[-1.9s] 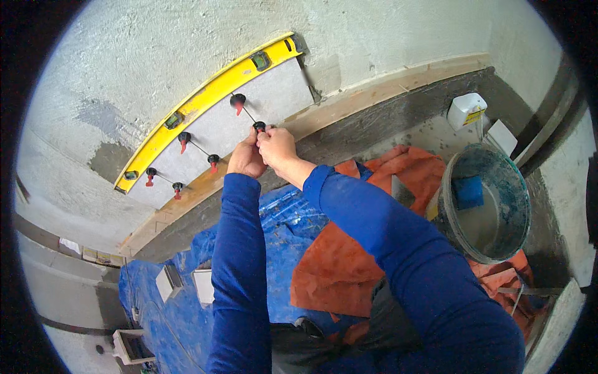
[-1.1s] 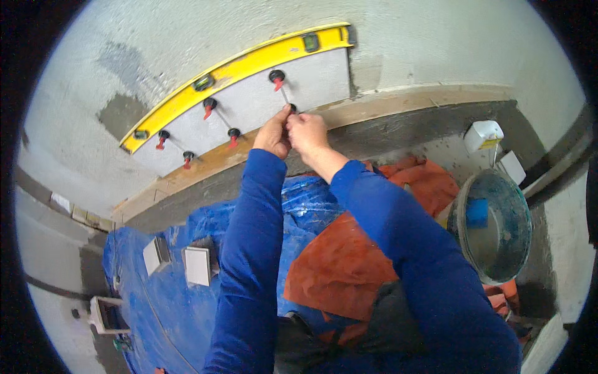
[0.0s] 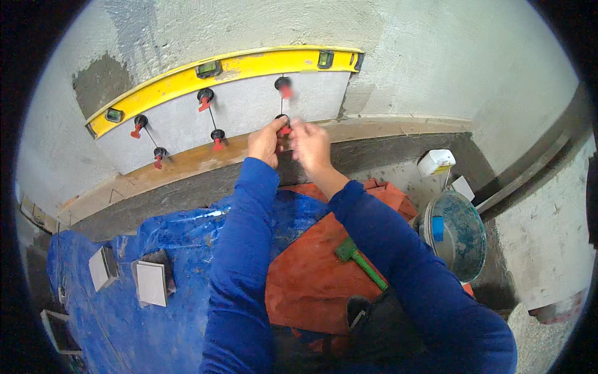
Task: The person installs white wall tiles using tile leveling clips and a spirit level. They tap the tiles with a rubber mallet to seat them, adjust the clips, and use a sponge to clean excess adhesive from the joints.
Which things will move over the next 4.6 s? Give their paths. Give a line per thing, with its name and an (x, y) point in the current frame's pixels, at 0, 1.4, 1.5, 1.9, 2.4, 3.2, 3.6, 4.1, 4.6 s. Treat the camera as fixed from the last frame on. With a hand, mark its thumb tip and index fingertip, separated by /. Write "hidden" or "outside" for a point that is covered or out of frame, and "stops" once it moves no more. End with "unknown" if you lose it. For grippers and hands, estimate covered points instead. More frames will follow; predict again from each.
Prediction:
left hand: (285, 116)/(288, 129) (179, 137)/(178, 148) (145, 153)/(148, 156) (123, 174)/(117, 166) (118, 171)/(115, 165) (116, 170)/(114, 166) (116, 170)/(112, 166) (116, 168)/(111, 164) (114, 164)/(111, 161)
right hand: (295, 124)/(298, 134) (330, 94)/(348, 98) (332, 95)/(351, 98) (334, 93)/(353, 100) (328, 94)/(350, 102) (341, 83)/(352, 91) (349, 73)/(352, 75) (346, 72)/(351, 72) (349, 64)/(347, 64)

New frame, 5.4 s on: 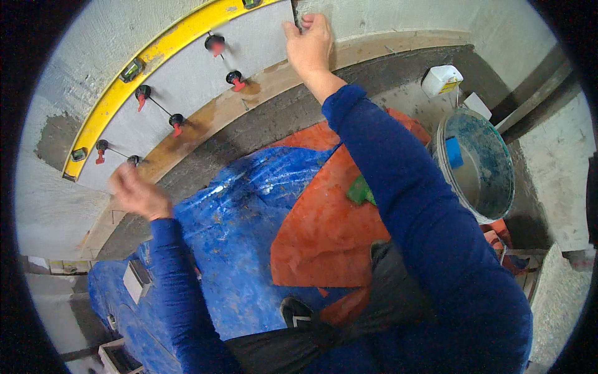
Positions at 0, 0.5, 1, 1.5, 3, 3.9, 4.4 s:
left hand: (125, 169)/(130, 167) (225, 83)/(243, 86) (230, 79)/(238, 82) (234, 75)/(237, 77) (144, 119)/(155, 113) (55, 232)/(57, 196) (82, 204)/(86, 189)
right hand: (287, 24)/(306, 17) (251, 73)/(268, 56) (235, 88)/(245, 78) (237, 87)/(246, 76) (215, 50)/(238, 33) (464, 161)/(466, 155) (459, 159)/(462, 156)

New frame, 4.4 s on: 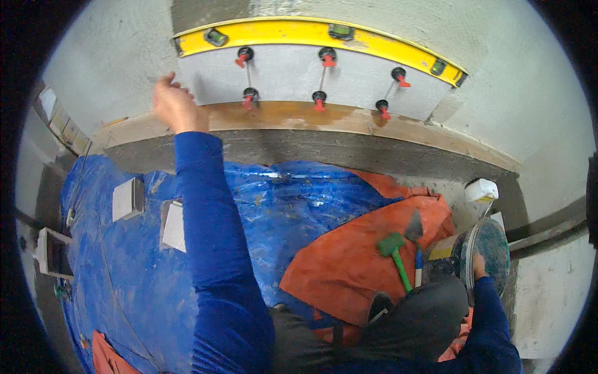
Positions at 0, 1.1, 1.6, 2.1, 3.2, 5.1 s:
yellow spirit level: (340, 36) (342, 34) (363, 21) (433, 26) (538, 110) hidden
left hand: (163, 83)/(175, 75) (194, 73)/(194, 70) (186, 76)/(187, 73) (188, 77)/(188, 74) (405, 86)/(389, 60) (479, 241)/(484, 235)
right hand: (466, 258)/(470, 257) (374, 58)/(370, 21) (395, 45)/(395, 18) (449, 58)/(461, 33) (525, 102)/(544, 102) unknown

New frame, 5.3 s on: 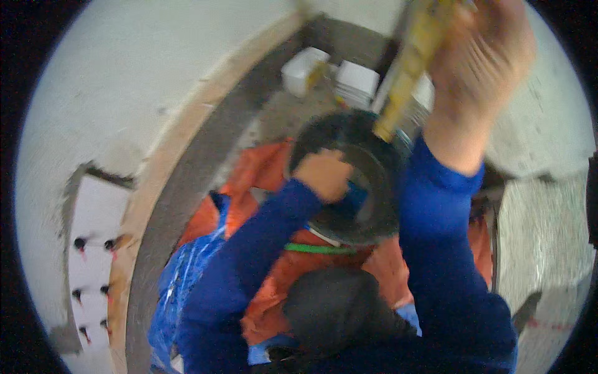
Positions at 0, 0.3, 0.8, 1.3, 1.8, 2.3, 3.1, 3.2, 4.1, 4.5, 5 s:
yellow spirit level: (422, 42) (479, 32) hidden hidden hidden (539, 186) (316, 86) (315, 84) (333, 79) (308, 85) (288, 105)
blue sponge: (353, 197) (352, 187) (351, 174) (353, 163) (351, 156) (346, 140) (74, 244) (75, 242) (84, 213) (89, 182) (190, 218)
left hand: (344, 189)/(346, 172) (359, 195)/(361, 175) (353, 181)/(351, 163) (352, 170)/(350, 146) (355, 160)/(343, 150) (356, 141)/(335, 129) (72, 234)/(70, 229) (73, 232)/(73, 228) (80, 205)/(84, 204) (94, 164)/(99, 166) (210, 180)/(202, 163)

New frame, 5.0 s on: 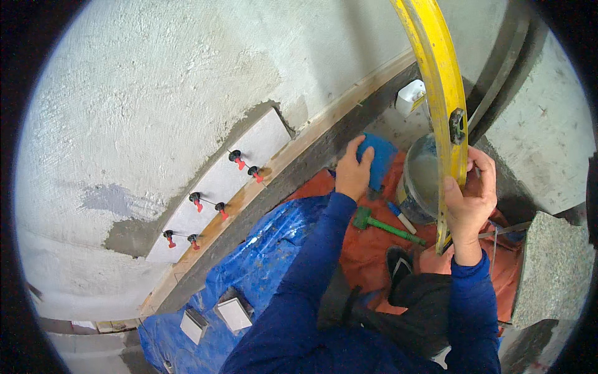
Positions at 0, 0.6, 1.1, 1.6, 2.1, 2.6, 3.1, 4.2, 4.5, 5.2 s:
yellow spirit level: (452, 126) (408, 141) (244, 154) (191, 180) (188, 187) (191, 187) (182, 178) (188, 184) stops
blue sponge: (377, 159) (404, 201) (404, 201) (404, 201) (404, 201) (404, 201) (404, 201) hidden hidden hidden
left hand: (370, 149)/(360, 139) (441, 181)/(432, 170) (331, 229)/(326, 224) (308, 295)/(296, 283) (318, 318)/(304, 303) (321, 317)/(312, 303) (250, 309)/(237, 300) (175, 228)/(159, 217) (163, 240)/(149, 233) (141, 263)/(140, 262)
right hand: (447, 175)/(465, 150) (422, 176)/(439, 150) (290, 138)/(261, 128) (220, 157)/(196, 158) (211, 166)/(191, 159) (219, 146)/(210, 133) (274, 89)/(278, 83) (259, 118)/(251, 101) (272, 98)/(282, 80) (285, 95)/(297, 85)

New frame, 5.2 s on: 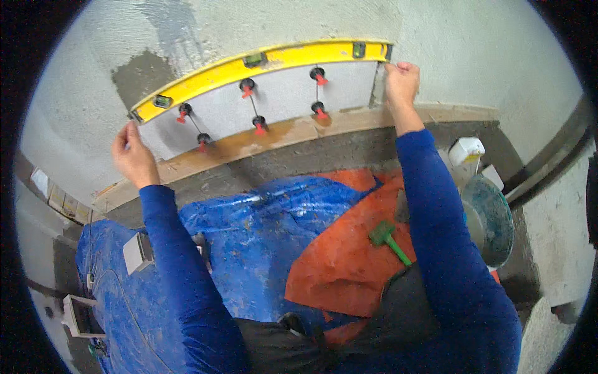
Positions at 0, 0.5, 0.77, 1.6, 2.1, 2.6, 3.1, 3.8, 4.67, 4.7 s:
left hand: (132, 124)/(131, 127) (142, 167)/(148, 172) (167, 177)/(166, 184) (184, 144)/(200, 148) (191, 141)/(200, 147) (210, 138)/(209, 148) (202, 149)/(201, 154) (252, 147)/(245, 117) (228, 130)/(188, 118) (228, 129)/(188, 118)
right hand: (386, 64)/(399, 65) (365, 83)/(379, 86) (360, 88)/(375, 88) (355, 94)/(383, 88) (354, 94)/(383, 88) (359, 89)/(379, 82) (360, 89)/(387, 85) (280, 132)/(261, 111) stops

